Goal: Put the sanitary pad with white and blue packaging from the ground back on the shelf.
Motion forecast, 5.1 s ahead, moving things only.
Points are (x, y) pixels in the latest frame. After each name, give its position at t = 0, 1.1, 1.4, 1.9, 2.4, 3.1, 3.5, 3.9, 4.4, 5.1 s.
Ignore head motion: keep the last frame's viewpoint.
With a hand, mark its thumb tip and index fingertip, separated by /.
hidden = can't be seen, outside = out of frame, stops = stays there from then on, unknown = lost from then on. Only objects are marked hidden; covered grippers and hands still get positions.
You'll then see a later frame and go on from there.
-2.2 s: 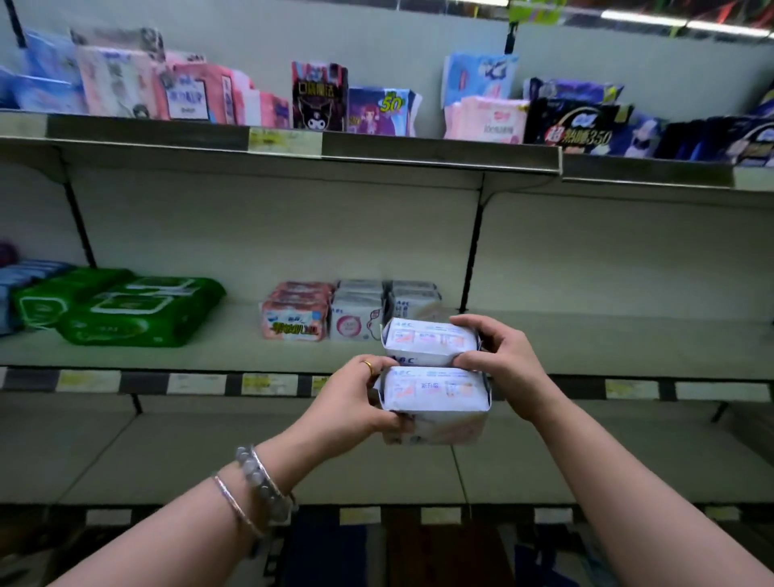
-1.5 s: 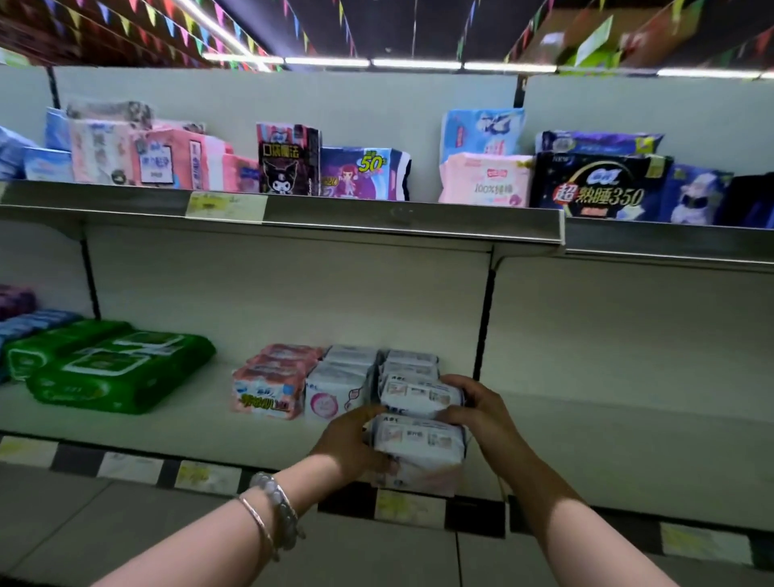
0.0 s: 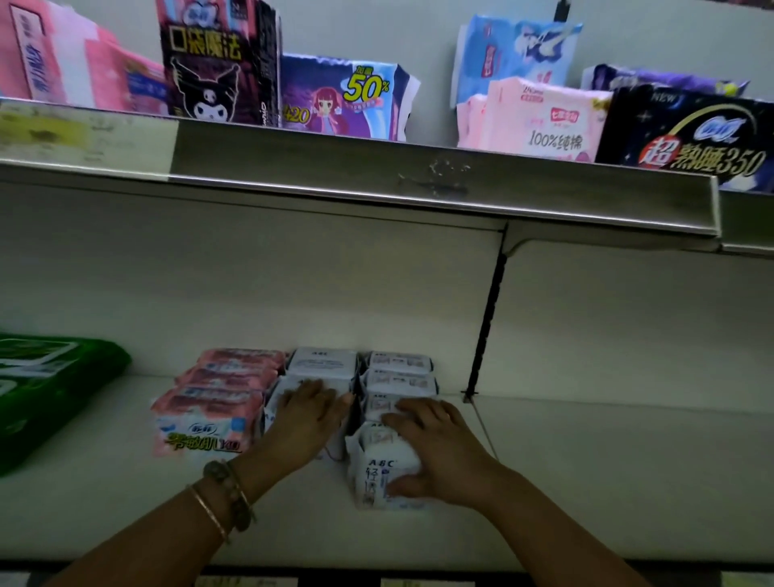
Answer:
white ABC sanitary pad pack: (387, 409) (405, 416) stops
left hand: (343, 384)/(338, 377) outside outside outside outside outside outside outside outside outside
right hand: (386, 492)/(380, 411) outside outside outside outside outside outside outside outside outside

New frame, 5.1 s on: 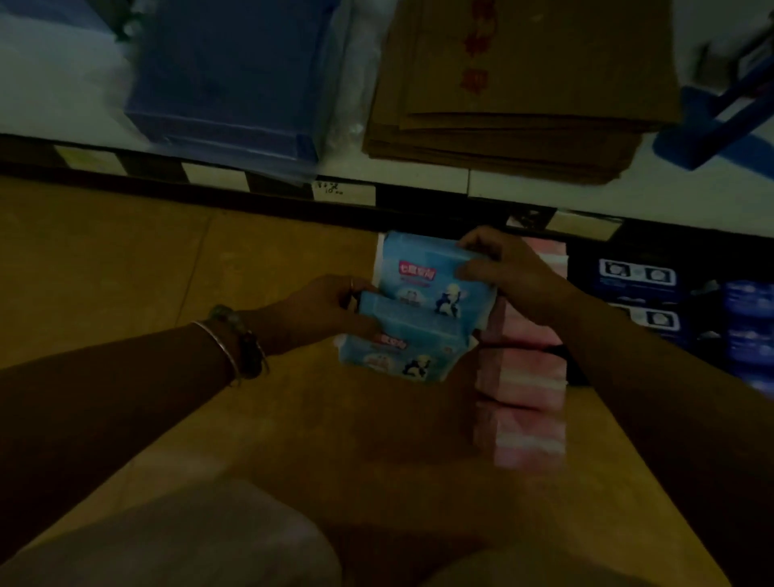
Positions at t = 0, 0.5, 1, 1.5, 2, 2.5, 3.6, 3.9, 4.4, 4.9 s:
light blue sanitary pad pack: (405, 340) (441, 380) hidden hidden hidden hidden hidden hidden hidden hidden
light blue sanitary pad pack: (435, 278) (482, 261) hidden hidden hidden hidden hidden hidden hidden hidden
left hand: (384, 332)/(389, 304) (390, 381)/(400, 321) unknown
right hand: (451, 271)/(457, 256) (509, 277)/(533, 247) unknown

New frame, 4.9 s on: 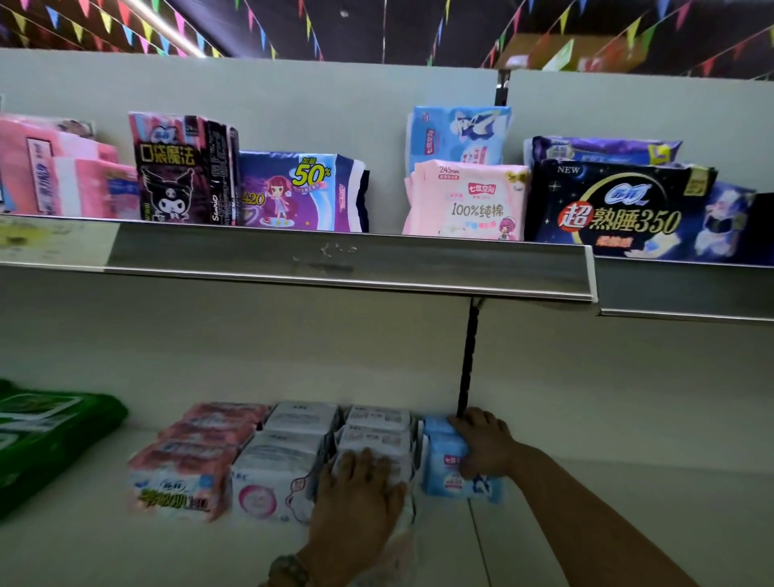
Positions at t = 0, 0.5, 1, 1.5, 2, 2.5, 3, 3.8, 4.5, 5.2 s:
light blue sanitary pad pack: (443, 427) (438, 420) (443, 419) (441, 419) (458, 422) stops
left hand: (399, 486)/(391, 440) (399, 482)/(386, 464) (394, 482)/(377, 504) (392, 494)/(375, 499) (393, 477)/(379, 489) outside outside outside outside outside
right hand: (462, 474)/(448, 409) (459, 460)/(441, 404) (458, 458)/(437, 409) (445, 446)/(448, 397) (478, 509)/(473, 480) outside outside outside outside outside

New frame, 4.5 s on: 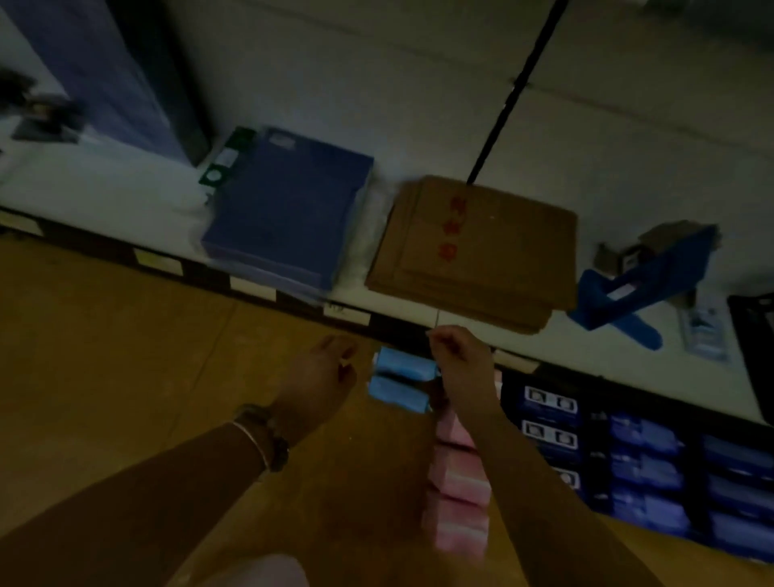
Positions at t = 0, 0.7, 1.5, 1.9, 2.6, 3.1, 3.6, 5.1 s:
light blue sanitary pad pack: (405, 366) (400, 368) (406, 358) (424, 358) hidden hidden hidden hidden
left hand: (349, 361)/(356, 338) (375, 403)/(380, 370) (386, 388)/(387, 367) (374, 421)/(377, 377) unknown
right hand: (435, 343)/(423, 339) (424, 386)/(422, 358) (420, 371)/(424, 356) (452, 386)/(458, 359) unknown

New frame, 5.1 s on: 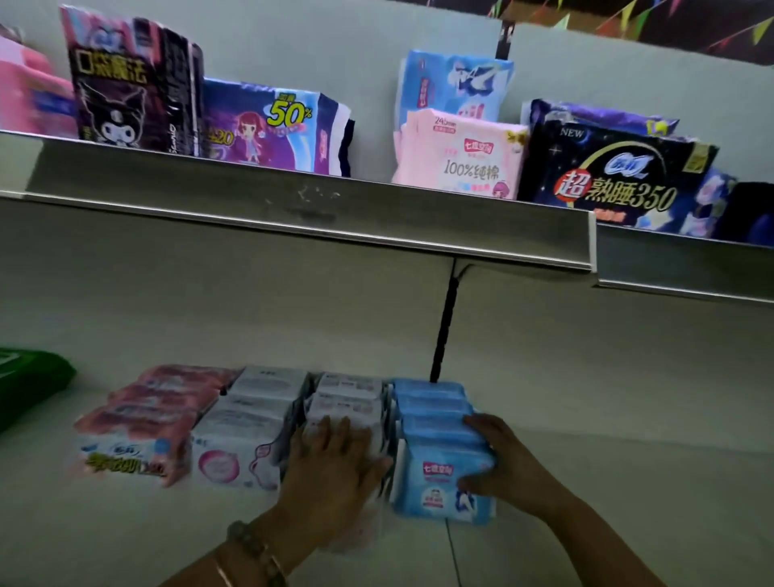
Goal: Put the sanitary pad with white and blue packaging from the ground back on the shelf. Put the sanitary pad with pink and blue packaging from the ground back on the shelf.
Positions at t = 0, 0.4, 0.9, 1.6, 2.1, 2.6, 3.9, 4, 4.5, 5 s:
light blue sanitary pad pack: (445, 479) (431, 474) (430, 474) (445, 482) stops
left hand: (388, 466)/(369, 410) (370, 482)/(350, 491) (393, 445)/(365, 404) outside outside unknown
right hand: (455, 489)/(461, 418) (442, 492)/(432, 409) (428, 490)/(433, 405) outside outside unknown

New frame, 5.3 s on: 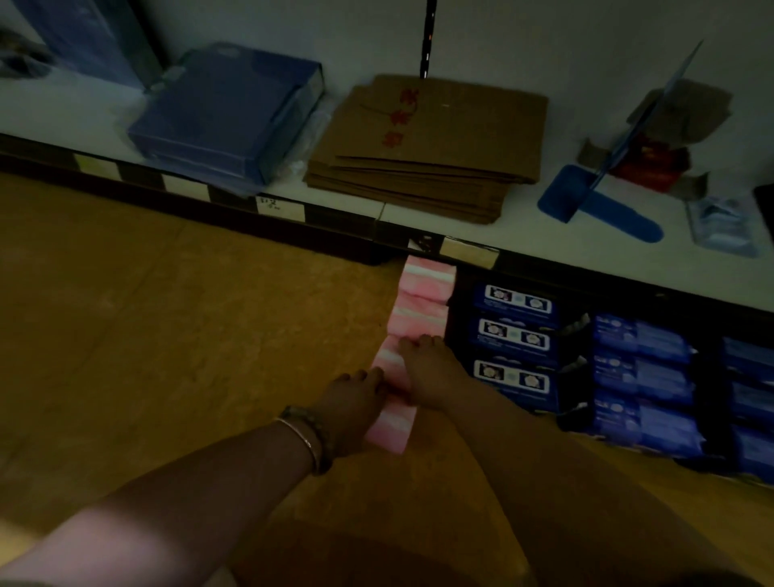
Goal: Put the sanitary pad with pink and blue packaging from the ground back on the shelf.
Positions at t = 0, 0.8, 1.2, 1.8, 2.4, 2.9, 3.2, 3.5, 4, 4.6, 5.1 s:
pink sanitary pad pack: (389, 424) (432, 303) (463, 42) hidden hidden hidden hidden hidden hidden hidden hidden
pink sanitary pad pack: (393, 366) (485, 225) outside hidden hidden hidden hidden hidden hidden hidden hidden
left hand: (384, 433)/(395, 378) (414, 330)/(450, 257) (430, 205)/(494, 52) unknown
right hand: (392, 386)/(398, 337) (482, 261)/(502, 206) (580, 47)/outside unknown

